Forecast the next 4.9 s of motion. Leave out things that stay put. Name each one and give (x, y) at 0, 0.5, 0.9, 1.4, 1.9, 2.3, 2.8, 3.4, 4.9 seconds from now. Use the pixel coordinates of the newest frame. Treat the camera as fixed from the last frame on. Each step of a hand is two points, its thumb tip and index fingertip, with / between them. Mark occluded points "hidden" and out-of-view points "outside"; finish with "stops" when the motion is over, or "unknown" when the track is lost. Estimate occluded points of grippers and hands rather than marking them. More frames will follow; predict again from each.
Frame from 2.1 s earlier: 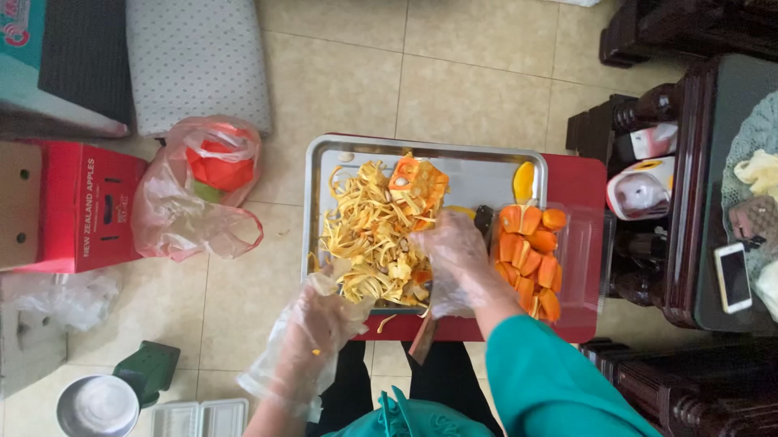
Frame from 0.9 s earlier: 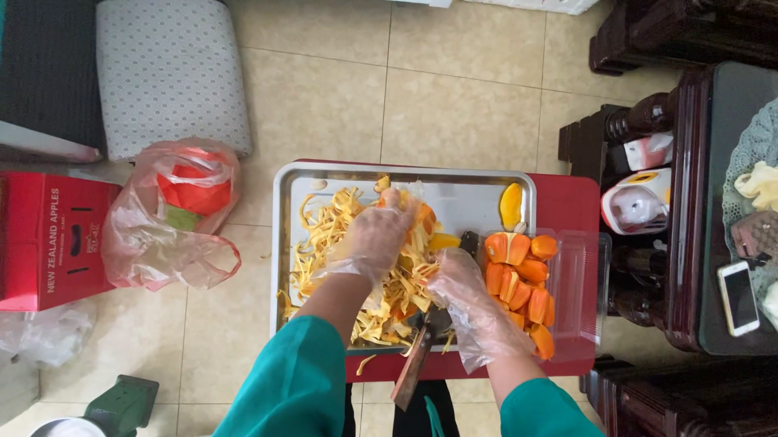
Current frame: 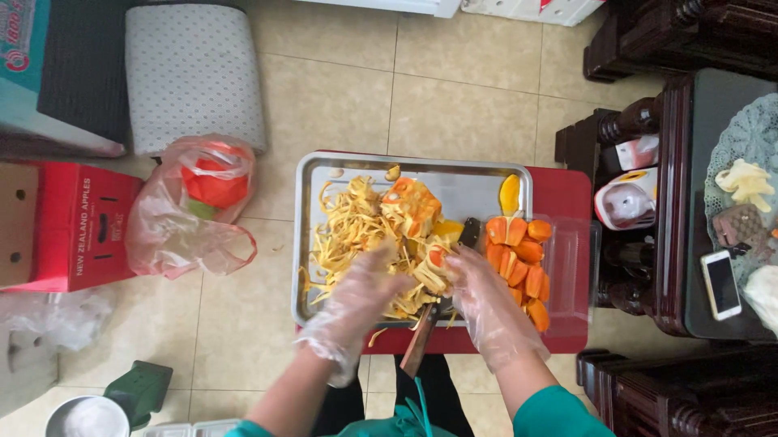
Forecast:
stringy yellow jackfruit piece: (435, 266) (424, 281) (396, 291) (353, 287) (362, 284) (382, 300) (392, 332) (410, 310) (408, 277)
orange jackfruit pod: hidden hidden hidden (361, 293) (377, 294) (395, 317) (405, 345) (422, 326) (431, 281)
left hand: (416, 277)/(388, 238) (406, 316)/(411, 260) (377, 303)/(411, 267) (347, 294)/(364, 247) (380, 306)/(373, 247) (391, 333)/(397, 277) (424, 380)/(418, 260) (422, 349)/(415, 252) (420, 288)/(414, 239)
right hand: (445, 255)/(453, 250) (432, 251)/(433, 258) (412, 294)/(427, 268) (421, 268)/(439, 249) (390, 286)/(397, 286) (424, 267)/(435, 279) (420, 327)/(423, 339) (468, 310)/(460, 282) (444, 280)/(429, 267)

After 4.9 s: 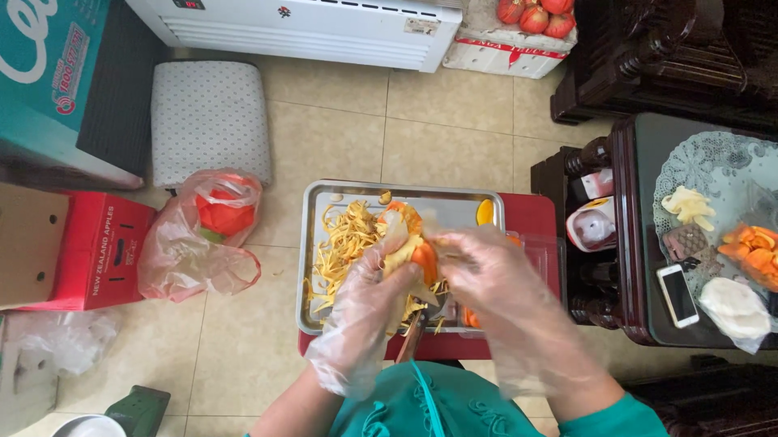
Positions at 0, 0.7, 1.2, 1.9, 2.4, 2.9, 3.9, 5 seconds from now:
stringy yellow jackfruit piece: (407, 259) (427, 279) (433, 294) (433, 292) (422, 274) (425, 270) (431, 275) (357, 296)
orange jackfruit pod: (424, 261) (447, 288) (457, 299) (448, 303) (441, 273) (447, 268) (456, 276) (574, 260)
left hand: (417, 264)/(411, 233) (436, 284)/(437, 272) (431, 291)/(424, 290) (433, 283)/(427, 293) (436, 281)/(432, 270) (432, 276)/(424, 264) (445, 289)/(445, 275) (351, 284)/(347, 272)
right hand: (434, 258)/(423, 249) (448, 275)/(440, 270) (455, 282)/(450, 275) (452, 289)/(447, 279) (456, 259)/(453, 242) (439, 285)/(444, 249) (450, 272)/(444, 249) (572, 262)/(589, 249)

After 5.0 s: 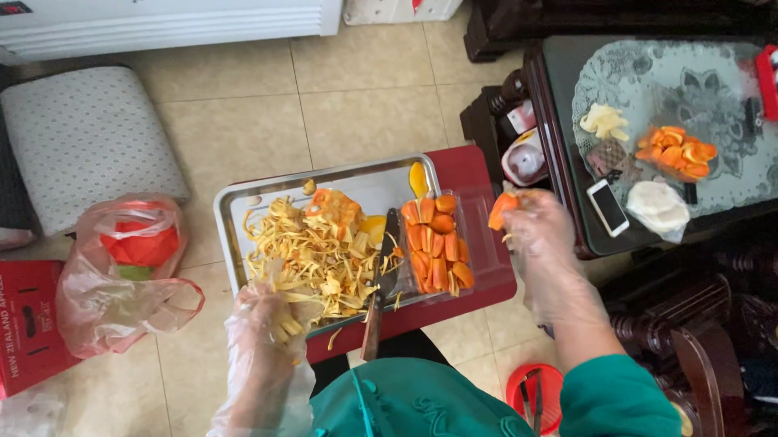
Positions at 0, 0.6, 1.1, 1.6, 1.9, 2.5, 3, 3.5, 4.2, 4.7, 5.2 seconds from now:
stringy yellow jackfruit piece: (287, 313) (308, 325) (316, 318) (318, 312) (317, 305) (330, 272) (331, 269) (310, 265) (317, 283) stops
orange jackfruit pod: (502, 211) (442, 226) (442, 230) (445, 230) (445, 230) hidden hidden hidden hidden hidden hidden
orange jackfruit pod: hidden hidden hidden hidden hidden hidden (336, 281) (313, 273) (321, 289) (335, 293) (332, 288)
left hand: (276, 302)/(271, 290) (297, 310)/(294, 302) (324, 317)/(315, 307) (334, 323)/(316, 292) (310, 299)/(305, 276) (288, 250)/(326, 233) (334, 286)/(334, 237) (307, 282)/(292, 266) (323, 297)/(306, 284) (333, 305)/(315, 281) (336, 293)/(319, 283)
right hand: (500, 214)/(513, 197) (435, 217)/(442, 232) (444, 233)/(441, 231) (448, 223)/(449, 221) (446, 227)/(446, 221) (366, 281)/(359, 261) (350, 259)/(349, 253) (349, 271)/(345, 256) (334, 293)/(337, 281) (349, 295)/(348, 291) (334, 299)/(333, 294)

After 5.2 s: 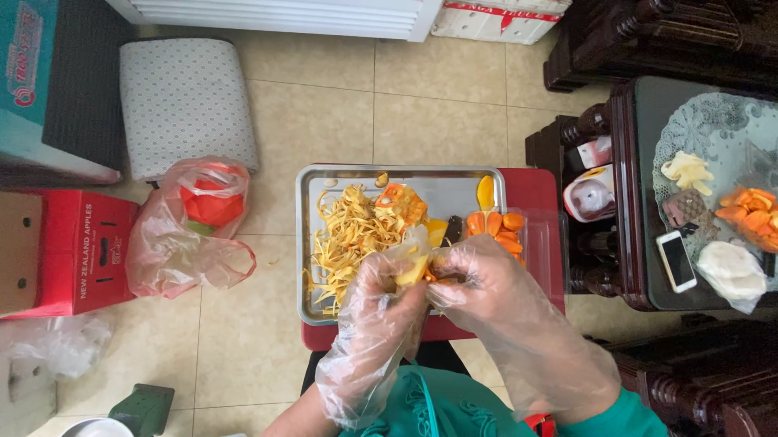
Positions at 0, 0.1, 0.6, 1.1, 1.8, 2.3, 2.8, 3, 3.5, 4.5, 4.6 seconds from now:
stringy yellow jackfruit piece: (413, 269) (414, 271) (370, 260) (365, 281) (389, 267) (382, 260) hidden hidden hidden hidden hidden
orange jackfruit pod: (429, 274) (438, 274) (529, 234) (511, 259) (505, 252) (506, 247) (507, 242) (507, 242) (507, 242) hidden hidden
left hand: (423, 281)/(409, 269) (425, 280)/(411, 267) (373, 262)/(369, 254) (356, 278)/(343, 270) (385, 267)/(380, 258) (358, 248)/(377, 251) (377, 280)/(362, 253) (363, 266)/(330, 247) (324, 246)/(324, 236) (342, 233)/(343, 213) (392, 222)/(386, 174)
right hand: (426, 285)/(422, 281) (439, 283)/(428, 280) (540, 239)/(527, 222) (509, 260)/(507, 264) (507, 260)/(494, 251) (479, 266)/(474, 239) (397, 276)/(384, 263) (399, 286)/(384, 270) (349, 316)/(357, 320) (415, 193)/(427, 202) (409, 197)/(424, 199)

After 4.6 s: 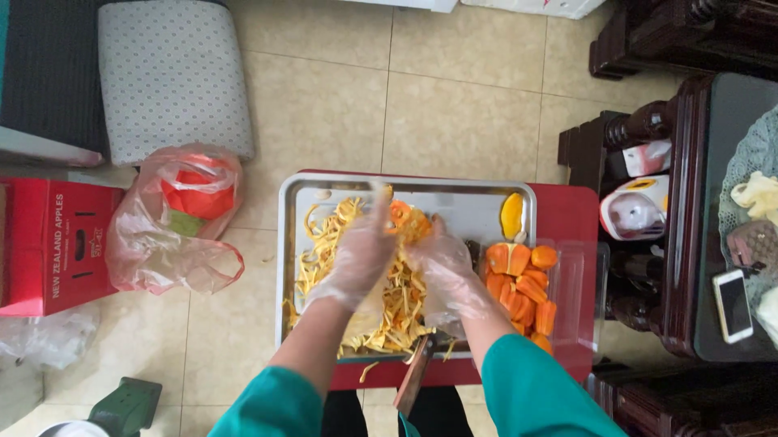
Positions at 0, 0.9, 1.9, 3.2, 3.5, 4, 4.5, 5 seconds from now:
large jackfruit chunk: (407, 225) (401, 228) (393, 241) (378, 233) (381, 232) (397, 226) (399, 235) (399, 235)
orange jackfruit piece with yellow strands: hidden hidden hidden hidden (401, 258) (449, 292) (466, 324) (430, 390)
left hand: (391, 246)/(388, 186) (380, 229)/(392, 197) (381, 243)/(382, 229) (391, 246)/(380, 216) (382, 238)/(382, 209) (400, 229)/(393, 214) (441, 330)/(428, 263) outside/(462, 389)
right hand: (414, 216)/(433, 214) (403, 259)/(424, 233) (400, 265)/(413, 207) (384, 257)/(392, 247) (403, 276)/(406, 266) (458, 316)/(466, 269) (452, 352)/(485, 279) (425, 417)/(464, 334)

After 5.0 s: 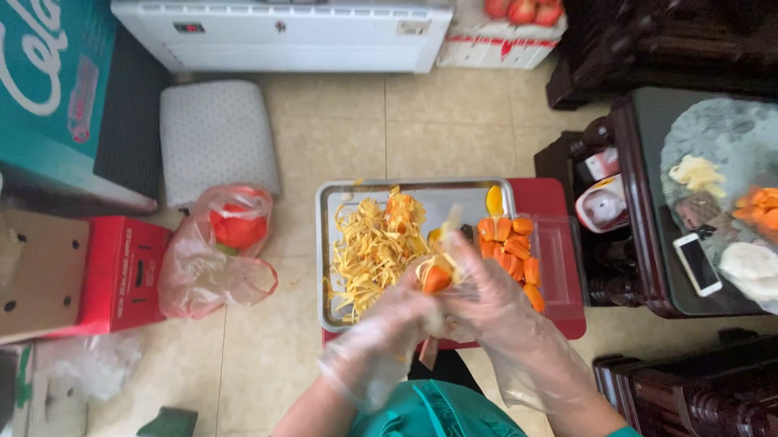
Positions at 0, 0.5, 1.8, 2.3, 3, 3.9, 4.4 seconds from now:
orange jackfruit piece with yellow strands: (435, 274) (411, 276) (437, 267) (442, 290) (460, 287) (440, 289) (450, 294)
left hand: (452, 291)/(457, 273) (408, 277)/(422, 269) (425, 275)/(450, 254) (437, 295)/(449, 284) (486, 311)/(488, 255) (413, 284)/(458, 297) (452, 290)/(462, 268)
right hand: (435, 303)/(453, 234) (510, 293)/(545, 209) (463, 291)/(462, 227) (495, 266)/(485, 221) (498, 285)/(474, 262) (481, 276)/(463, 259) (489, 283)/(474, 267)

